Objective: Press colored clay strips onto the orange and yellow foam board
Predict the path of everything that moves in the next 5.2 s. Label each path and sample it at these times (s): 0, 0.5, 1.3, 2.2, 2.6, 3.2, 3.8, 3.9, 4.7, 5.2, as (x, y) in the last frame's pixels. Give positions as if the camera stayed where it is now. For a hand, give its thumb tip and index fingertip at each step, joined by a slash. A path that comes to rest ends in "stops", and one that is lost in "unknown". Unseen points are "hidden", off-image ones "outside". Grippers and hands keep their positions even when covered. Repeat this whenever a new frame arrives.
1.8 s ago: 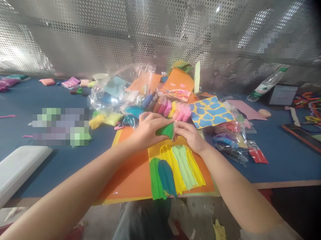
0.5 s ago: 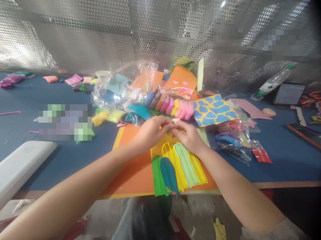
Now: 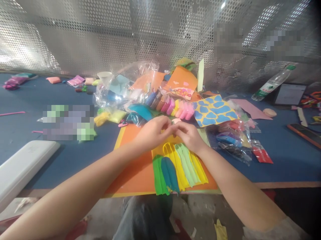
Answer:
green clay packet: hidden (169, 137) (171, 129) (167, 131) (162, 126) (156, 120) (159, 124) (159, 125) (164, 129) hidden
small green clay piece: hidden hidden hidden hidden hidden (203, 118) (193, 126) (192, 127) (181, 135) (194, 121)
left hand: (174, 126)/(169, 131) (175, 127)/(168, 135) (168, 131)/(160, 135) (163, 129)/(166, 124) (166, 131)/(171, 124) (154, 121)/(156, 117) (156, 125)/(159, 123) (156, 126)/(159, 123) (158, 127)/(160, 126) (161, 124)/(160, 112)
right hand: (173, 129)/(174, 136) (172, 132)/(176, 139) (174, 129)/(175, 128) (168, 136)/(165, 128) (168, 139)/(167, 136) (199, 122)/(198, 123) (177, 126)/(175, 123) (177, 123)/(181, 131) (171, 133)/(172, 136) (195, 122)/(194, 116)

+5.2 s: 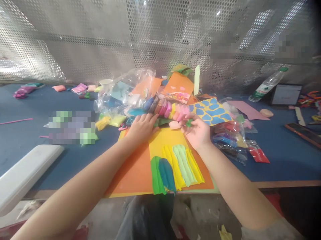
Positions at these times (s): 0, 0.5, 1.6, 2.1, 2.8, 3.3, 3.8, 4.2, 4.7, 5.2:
small green clay piece: (189, 123) (174, 127) (168, 128) (173, 128) (162, 131) (156, 133) (155, 134) (155, 134) (155, 135) (151, 141)
left hand: (159, 127)/(158, 115) (172, 133)/(175, 120) (172, 132)/(170, 125) (159, 112)/(175, 109) (139, 108)/(163, 109) (138, 108)/(160, 107) (138, 109)/(156, 108) stops
right hand: (190, 123)/(188, 118) (173, 125)/(171, 117) (166, 130)/(166, 127) (169, 129)/(164, 123) (156, 153)/(146, 135) (160, 146)/(151, 134) (159, 151)/(148, 140) (158, 153)/(146, 141) (161, 146)/(152, 134) (160, 149)/(150, 142)

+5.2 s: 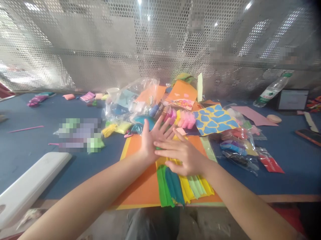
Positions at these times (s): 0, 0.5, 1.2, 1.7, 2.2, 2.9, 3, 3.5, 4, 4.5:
green clay packet: hidden (156, 149) (156, 149) (156, 149) (156, 149) (156, 149) (156, 149) (165, 136) (165, 139) (166, 142)
small green clay piece: (158, 148) hidden hidden hidden hidden hidden (186, 135) (186, 138) (183, 145) (181, 148)
left hand: (147, 118)/(163, 115) (128, 138)/(127, 137) (104, 154)/(108, 151) (104, 155)/(108, 149) (105, 155)/(103, 154) (122, 151)/(118, 147) (141, 153)/(138, 144) (164, 141)/(164, 134) (164, 139)/(162, 135) (166, 142)/(165, 139)
right hand: (167, 157)/(157, 150) (189, 131)/(182, 134) (183, 132)/(189, 146) (183, 133)/(188, 147) (184, 131)/(184, 142) (185, 127)/(180, 128) (185, 127)/(181, 134) (178, 138)/(169, 135) (176, 142)/(167, 138) (174, 148)/(166, 143)

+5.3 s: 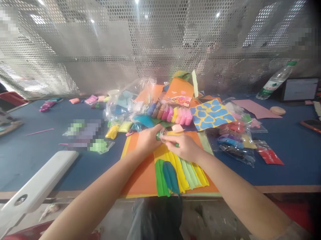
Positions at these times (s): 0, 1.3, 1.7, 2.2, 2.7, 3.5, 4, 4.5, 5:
green clay packet: (160, 136) (163, 141) (164, 142) (165, 148) (163, 146) (163, 148) (164, 146) (164, 143) (164, 144)
small green clay piece: (177, 145) (180, 139) (179, 139) (179, 141) (179, 141) (178, 141) (179, 142) (179, 137) (179, 132)
left hand: (162, 137)/(162, 136) (165, 129)/(168, 135) (165, 132)/(165, 139) (168, 134)/(164, 143) (167, 133)/(164, 141) (166, 135)/(164, 144) (165, 132)/(164, 140) (164, 130)/(169, 135) (163, 130)/(169, 135)
right hand: (168, 144)/(159, 139) (169, 137)/(175, 143) (168, 138)/(172, 142) (168, 141)/(171, 146) (168, 141)/(177, 148) (166, 143)/(172, 148) (166, 142)/(178, 147) (168, 139)/(175, 146) (169, 138)/(171, 144)

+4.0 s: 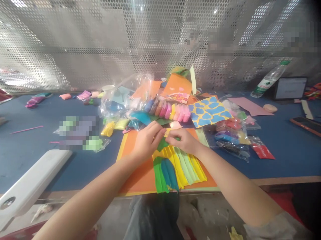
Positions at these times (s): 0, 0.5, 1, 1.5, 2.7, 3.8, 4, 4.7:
small green clay piece: (178, 139) (178, 134) (178, 129) (178, 124) (168, 127) stops
left hand: (164, 129)/(162, 137) (162, 127)/(167, 132) (161, 127)/(167, 132) (149, 120)/(154, 115) (164, 125)/(164, 132) (167, 128)/(165, 125) (167, 128)/(164, 128) (167, 130)/(173, 124)
right hand: (165, 139)/(176, 144) (166, 136)/(174, 143) (167, 135)/(169, 141) (175, 129)/(172, 121) (171, 125)/(170, 125) (168, 128)/(168, 126) (168, 128)/(168, 125) (169, 127)/(164, 135)

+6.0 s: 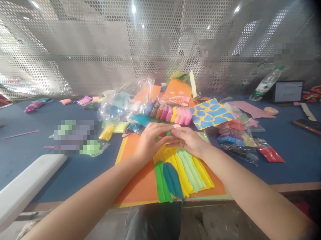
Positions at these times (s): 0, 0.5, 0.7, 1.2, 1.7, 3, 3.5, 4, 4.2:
left hand: (173, 137)/(175, 130) (172, 136)/(174, 131) (172, 136)/(174, 131) (174, 139)/(177, 128) (178, 149)/(180, 135) (169, 136)/(171, 131) (173, 139)/(174, 132) (171, 138)/(174, 128) (168, 133)/(168, 122)
right hand: (171, 130)/(168, 135) (168, 134)/(165, 135) (168, 135)/(165, 135) (174, 131)/(166, 130) (175, 136)/(162, 133) (163, 140)/(160, 139) (166, 137)/(163, 140) (168, 133)/(166, 136) (172, 127)/(169, 127)

